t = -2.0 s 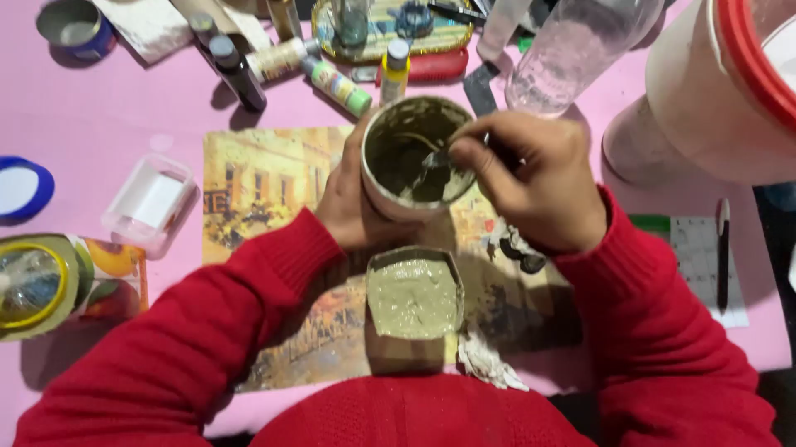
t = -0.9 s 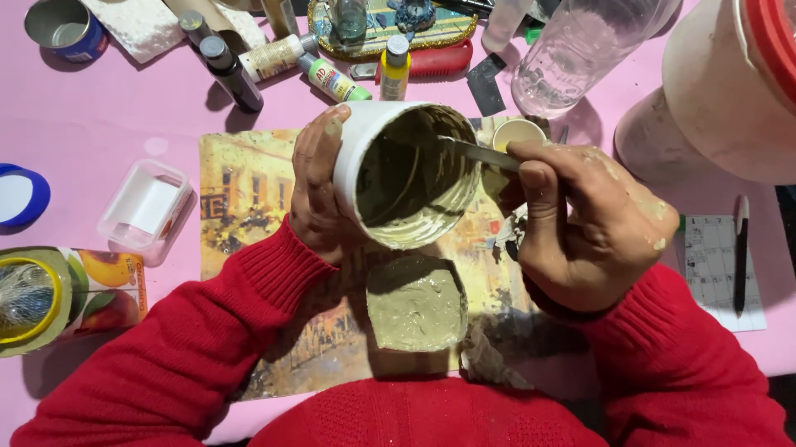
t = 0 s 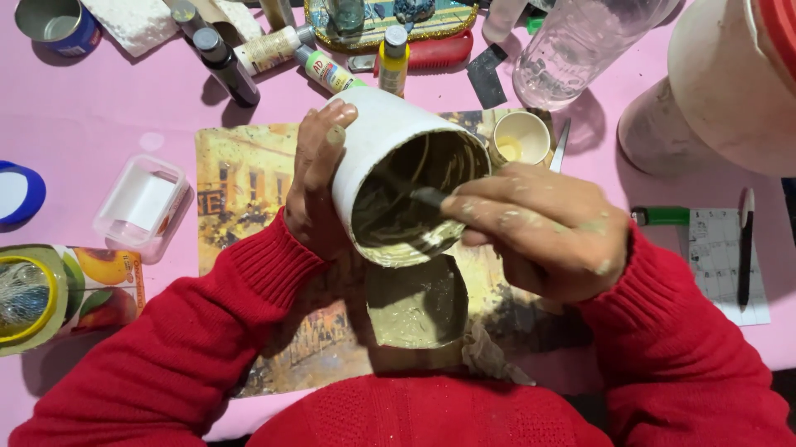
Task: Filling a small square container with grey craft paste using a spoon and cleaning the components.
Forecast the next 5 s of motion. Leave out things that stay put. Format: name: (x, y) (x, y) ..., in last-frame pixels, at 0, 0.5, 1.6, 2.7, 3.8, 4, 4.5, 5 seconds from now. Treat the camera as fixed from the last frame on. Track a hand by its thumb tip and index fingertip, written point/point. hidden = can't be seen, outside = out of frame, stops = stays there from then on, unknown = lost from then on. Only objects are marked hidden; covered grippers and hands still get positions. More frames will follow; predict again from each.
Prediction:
white plastic paste tub: (405, 178) (396, 160) (389, 119) (389, 118) (399, 142) (410, 172) (412, 172) (406, 165)
metal spoon: (438, 199) (458, 190) (527, 286) (525, 266) (615, 210) (570, 192) (503, 226) (501, 216)
left hand: (377, 177)/(342, 139) (386, 172)/(331, 127) (415, 202)/(314, 84) (418, 201)/(323, 89) (416, 209)/(318, 94) (423, 201)/(321, 117) (361, 169)/(361, 140) (344, 163)/(351, 138)
right hand: (469, 215)/(466, 192) (502, 191)/(490, 185) (637, 307)/(597, 292) (600, 234)/(575, 246) outside/(709, 206) outside/(720, 182) (561, 226)/(543, 215) (571, 208)/(539, 207)

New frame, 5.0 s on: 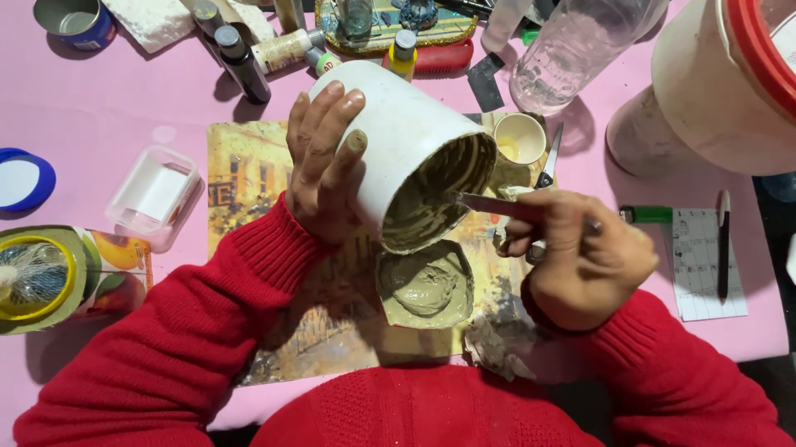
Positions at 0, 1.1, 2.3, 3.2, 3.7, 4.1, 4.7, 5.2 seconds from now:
white plastic paste tub: (408, 155) (393, 121) (389, 133) stops
metal spoon: (495, 206) (547, 276) (534, 233) (565, 231) (556, 250) (567, 237) (593, 238) (543, 217)
left hand: (347, 157)/(356, 130) (408, 172)/(322, 83) (395, 343)/(465, 279) (390, 325)/(441, 278) (403, 335)/(457, 287) (389, 332)/(437, 291) (359, 339)/(420, 291) (322, 325)/(402, 271)
right hand: (559, 197)/(530, 198) (670, 278)/(646, 263) (630, 171)/(579, 186) (688, 183)/(622, 209) (674, 212)/(619, 215) (706, 195)/(650, 206) (765, 198)/(682, 222) (640, 126)/(598, 170)

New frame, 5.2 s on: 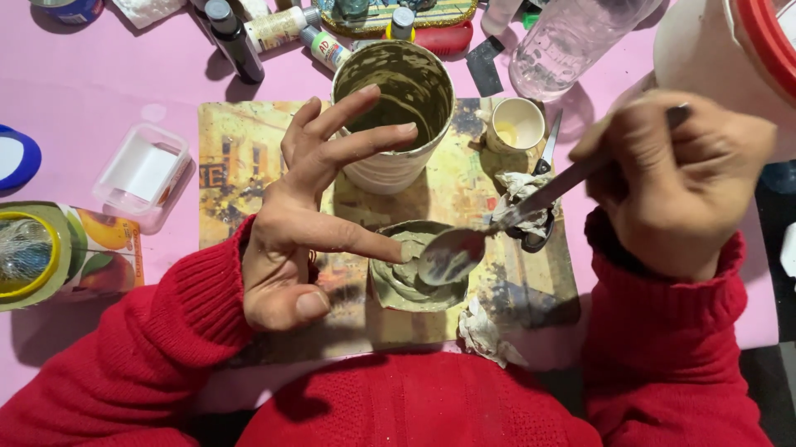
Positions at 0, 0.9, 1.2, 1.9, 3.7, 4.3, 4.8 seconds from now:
metal spoon: (541, 199) (549, 215) (551, 296) (543, 333) (577, 307) (558, 259) (546, 246)
left hand: (322, 301)/(400, 251) (433, 364)/(446, 201) (453, 400)/(475, 245) (468, 397)/(476, 269) (426, 351)/(445, 248) (407, 328)/(438, 231) (404, 327)/(446, 237)
right hand: (640, 104)/(597, 151) (664, 199)/(626, 183) (623, 386)/(598, 300) (579, 403)/(580, 344) (738, 308)/(737, 304) (692, 277)/(691, 237) (689, 252)/(632, 225)

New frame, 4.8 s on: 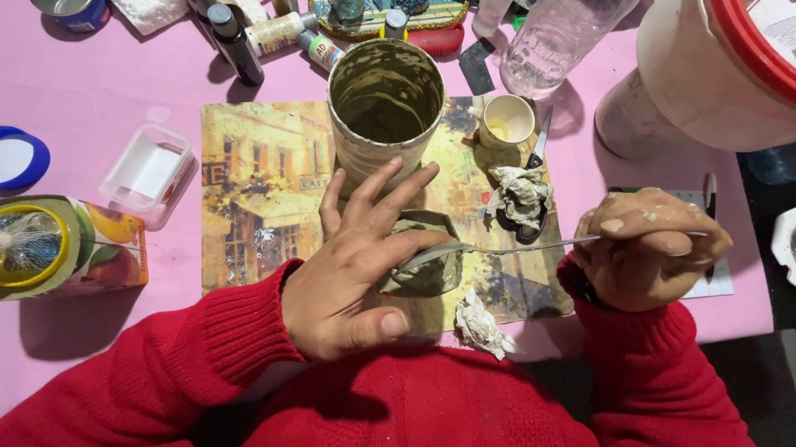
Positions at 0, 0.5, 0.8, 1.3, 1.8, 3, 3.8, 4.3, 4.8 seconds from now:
metal spoon: (541, 246) (571, 245) (619, 230) (582, 279) (549, 247) (529, 204) (513, 247) (501, 282) (504, 292)
left hand: (402, 324)/(443, 237) (395, 320)/(427, 239) (384, 301)/(430, 243) (405, 285)/(429, 232) (402, 302)/(423, 238) (359, 209)/(401, 199) (358, 193)/(421, 217) (358, 194)/(418, 212) (363, 201)/(415, 208)
right hand: (678, 249)/(624, 225) (734, 269)/(687, 230) (770, 233)/(716, 238) (752, 285)/(668, 248) (681, 229)/(623, 220) (627, 122)/(588, 148) (571, 247)/(563, 239) (542, 308)/(537, 293) (539, 313)/(536, 298)

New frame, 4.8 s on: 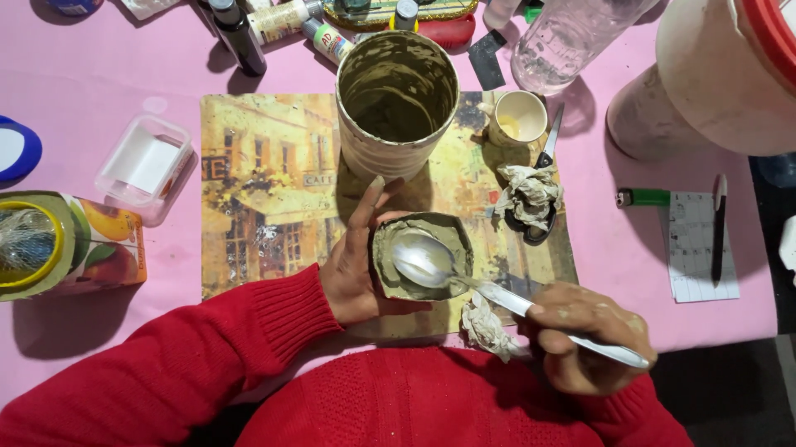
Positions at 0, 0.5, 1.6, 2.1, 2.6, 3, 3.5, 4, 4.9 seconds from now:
metal spoon: (512, 300) (522, 287) (530, 282) (513, 326) (497, 319) (496, 317) (577, 277) (504, 222) (505, 220)
left hand: (366, 201)/(419, 207) (367, 192)/(424, 213) (373, 187)/(431, 215) (372, 191)/(424, 214) (371, 187)/(427, 211) (372, 187)/(425, 210) (371, 188)/(428, 213) stops
right hand: (550, 324)/(546, 307) (580, 299)/(557, 285) (571, 304)/(560, 286) (533, 376)/(544, 334) (493, 381)/(515, 340) (493, 385)/(510, 340) (660, 299)/(622, 275) (575, 181)/(537, 198) (561, 177)/(531, 195)

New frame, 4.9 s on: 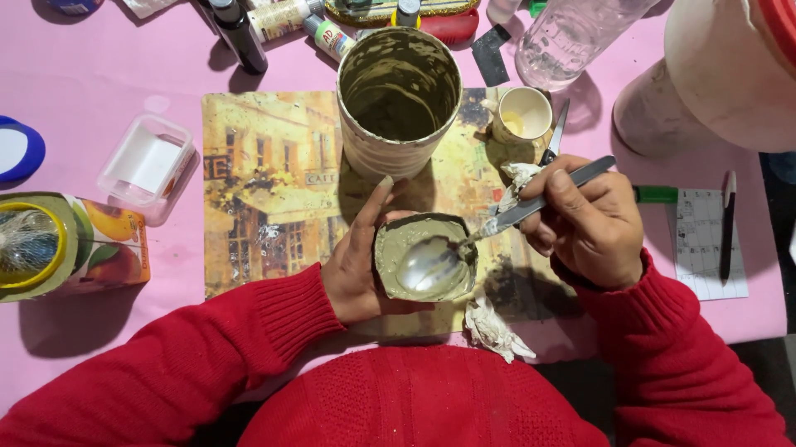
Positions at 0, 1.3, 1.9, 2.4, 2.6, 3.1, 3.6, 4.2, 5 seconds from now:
metal spoon: (507, 219) (505, 179) (501, 176) (508, 175) (505, 187) (525, 329) (502, 327) (501, 319) (508, 296)
left hand: (376, 193)/(432, 217) (399, 276)/(398, 174) (380, 186)/(424, 209) (400, 291)/(400, 179) (403, 309)/(396, 179) (439, 315)/(367, 205) (435, 312)/(369, 200) (437, 308)/(371, 201) (433, 323)/(372, 196)
right hand: (565, 175)/(534, 194) (541, 119)/(521, 148) (540, 107)/(520, 140) (549, 110)/(528, 141) (557, 120)/(534, 151) (579, 368)/(594, 334) (514, 367)/(528, 347) (522, 367)/(542, 362) (566, 313)/(557, 299)

